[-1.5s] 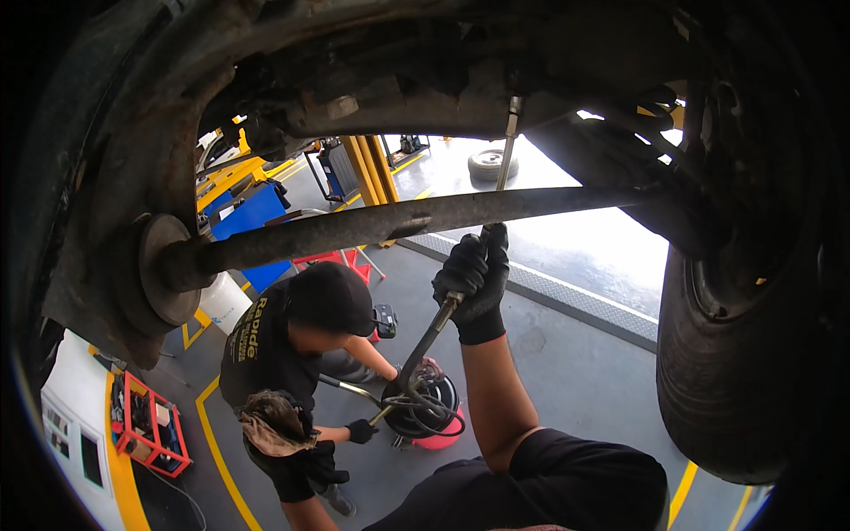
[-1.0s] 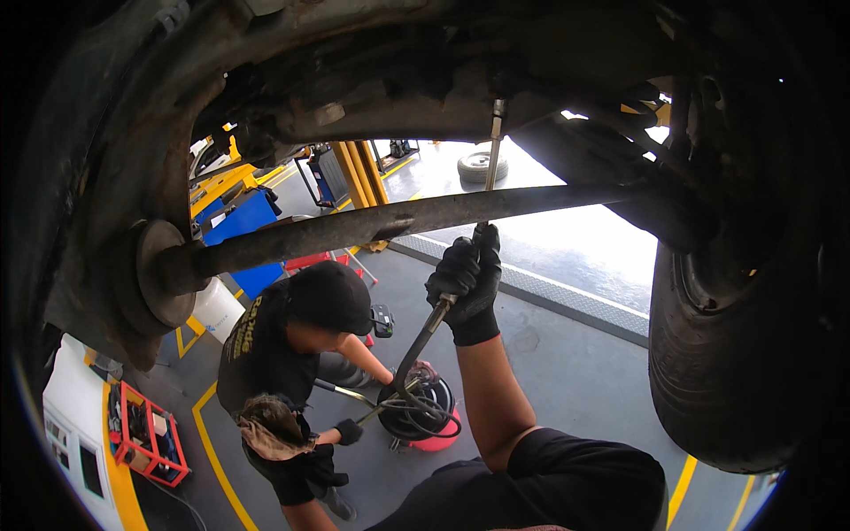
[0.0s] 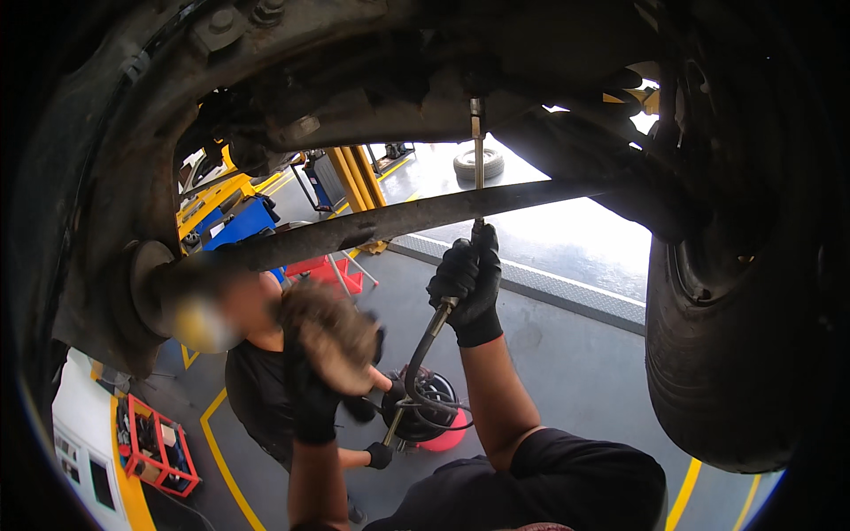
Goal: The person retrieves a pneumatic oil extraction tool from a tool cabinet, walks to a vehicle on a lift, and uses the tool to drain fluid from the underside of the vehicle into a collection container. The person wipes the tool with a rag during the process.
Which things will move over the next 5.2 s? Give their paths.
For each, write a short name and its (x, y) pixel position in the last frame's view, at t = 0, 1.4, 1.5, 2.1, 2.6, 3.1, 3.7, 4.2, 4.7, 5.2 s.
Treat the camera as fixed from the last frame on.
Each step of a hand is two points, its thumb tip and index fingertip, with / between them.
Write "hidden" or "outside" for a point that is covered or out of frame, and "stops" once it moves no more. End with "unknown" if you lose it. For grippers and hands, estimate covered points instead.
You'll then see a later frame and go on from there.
metal grease gun wand with black hose: (478, 228) (565, 328) (555, 332) (564, 341) (546, 324) (550, 333) (585, 349) (611, 320) (620, 322) (620, 320)
dirty brown and black rag: (332, 339) (507, 219) (494, 228) (484, 275) (461, 267) (482, 252) (536, 254) (504, 310) (468, 348) (471, 348)
left hand: (300, 351)/(296, 326) (506, 222)/(501, 219) (493, 233)/(490, 235) (471, 246)/(487, 244) (425, 236)/(446, 227) (523, 261)/(529, 236) (614, 331)/(614, 325) (490, 298)/(504, 289) (455, 333)/(469, 325) (457, 334)/(471, 325)
right hand: (488, 230)/(481, 263) (562, 337)/(552, 354) (548, 345)/(539, 355) (558, 352)/(556, 353) (540, 335)/(538, 346) (547, 338)/(541, 350) (584, 345)/(566, 355) (622, 334)/(592, 329) (627, 338)/(592, 339) (626, 337)/(605, 324)

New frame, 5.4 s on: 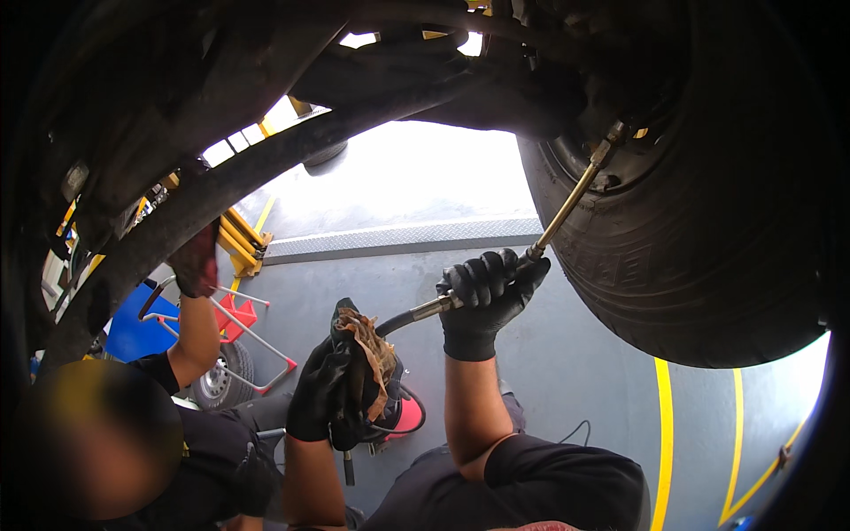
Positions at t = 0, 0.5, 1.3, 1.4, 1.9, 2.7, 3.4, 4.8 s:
metal grease gun wand with black hose: (535, 252) (512, 176) (544, 263) (546, 260) (543, 240) (535, 262) (502, 334) (648, 423)
dirty brown and black rag: (365, 365) (378, 372) (384, 386) (383, 384) (400, 396) (342, 494) outside (136, 492)
left hand: (341, 353)/(356, 332) (384, 383)/(376, 349) (359, 369)/(374, 350) (359, 367)/(374, 348) (369, 388)/(380, 354) (330, 484)/(285, 436) outside/(216, 521) (108, 478)/(100, 450)
right hand: (544, 265)/(515, 271) (534, 222)/(493, 228) (556, 273)/(527, 292) (559, 272)/(524, 295) (560, 247)/(531, 279) (576, 254)/(527, 315) (555, 337)/(487, 449) (648, 401)/outside

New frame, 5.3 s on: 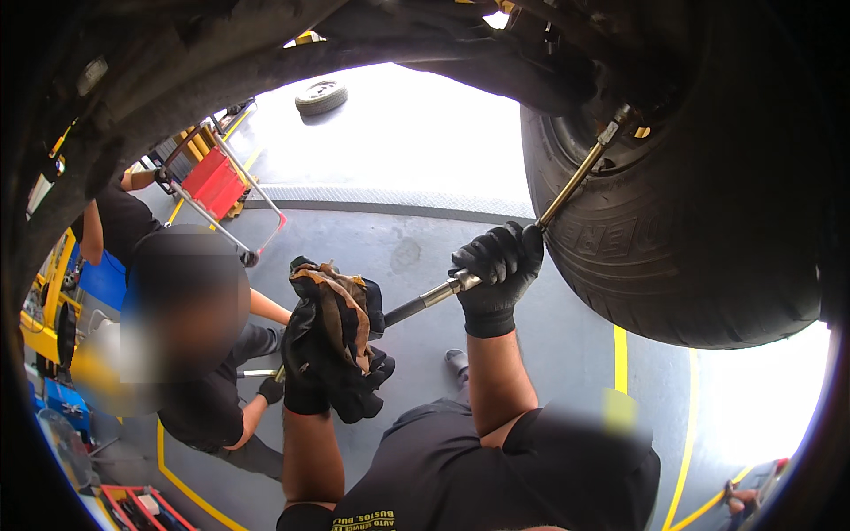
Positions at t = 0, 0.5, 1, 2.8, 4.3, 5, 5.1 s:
metal grease gun wand with black hose: (539, 227) (542, 224) (545, 221) (545, 225) (473, 234) (579, 15) outside
dirty brown and black rag: (341, 328) (346, 328) (361, 334) (371, 302) (375, 303) (375, 249) (372, 248)
left hand: (309, 314)/(332, 287) (310, 310)/(335, 290) (319, 309)/(345, 290) (340, 288)/(365, 258) (361, 272)/(379, 292) (321, 211)/(366, 191) (318, 216)/(358, 187)
right hand: (536, 226)/(523, 259) (539, 224)/(527, 258) (541, 222)/(529, 258) (542, 223)/(521, 256) (463, 236)/(458, 256) (575, 42)/(554, 20) (567, 27)/outside

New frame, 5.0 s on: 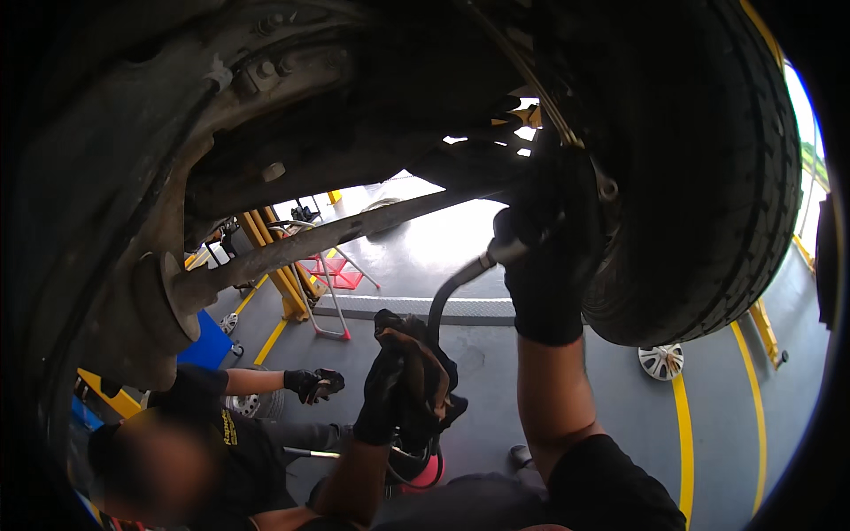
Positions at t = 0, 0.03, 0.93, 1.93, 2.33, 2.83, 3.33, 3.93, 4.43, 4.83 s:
metal grease gun wand with black hose: (574, 149) (562, 134) (504, 135) (584, 213) (584, 189) (617, 82) (579, 13) outside outside outside
dirty brown and black rag: (425, 376) (423, 375) (441, 335) (482, 427) (488, 483) (484, 494) (435, 460) (402, 187) outside outside
left hand: (380, 344)/(417, 327) (377, 348)/(411, 324) (410, 324)/(429, 298) (448, 399)/(475, 377) (466, 476)/(486, 451) (443, 481)/(464, 458) (406, 450)/(423, 415) outside outside outside
right hand: (574, 178)/(553, 162) (565, 165)/(540, 140) (531, 44)/(520, 35) outside unknown

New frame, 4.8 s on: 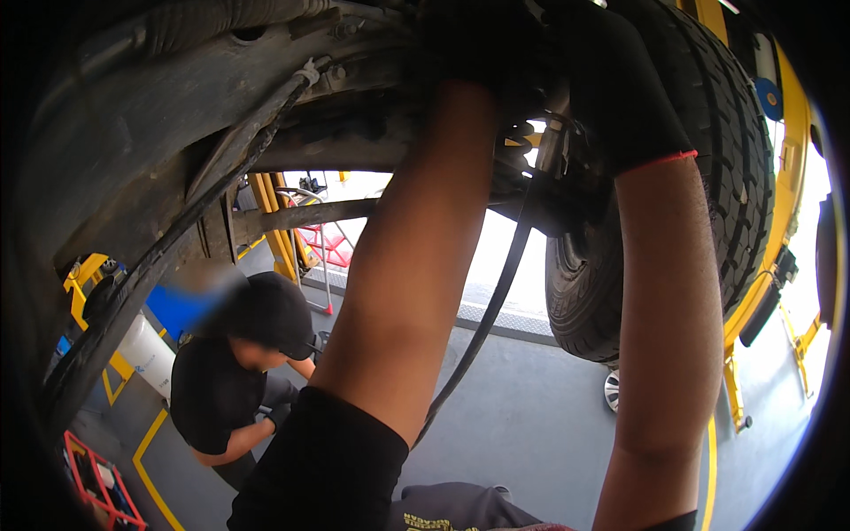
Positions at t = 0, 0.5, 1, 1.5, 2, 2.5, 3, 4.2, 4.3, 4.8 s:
metal grease gun wand with black hose: (558, 104) (559, 110) (556, 121) (556, 124) (542, 127) (521, 158) (539, 209) (525, 179) (528, 175) (533, 170)
dirty brown and black rag: (498, 40) (511, 58) (502, 96) (488, 170) (430, 291) (438, 383) (415, 410) (406, 378) (414, 370) (420, 363)
left hand: outside outside (518, 55)/(490, 39) (429, 122)/(464, 120) (346, 245)/(370, 218) (420, 350)/(440, 349) (397, 385)/(410, 384) (408, 369)/(414, 359) (413, 360)/(418, 352) (410, 350)/(420, 346)
right hand: outside/(538, 5) (554, 12)/(548, 27) (543, 3)/(534, 15) (541, 6)/(527, 15) outside/(516, 22) (527, 61)/(525, 58) (534, 153)/(537, 136) (577, 113)/(576, 93) (585, 93)/(610, 91) (573, 95)/(613, 98)

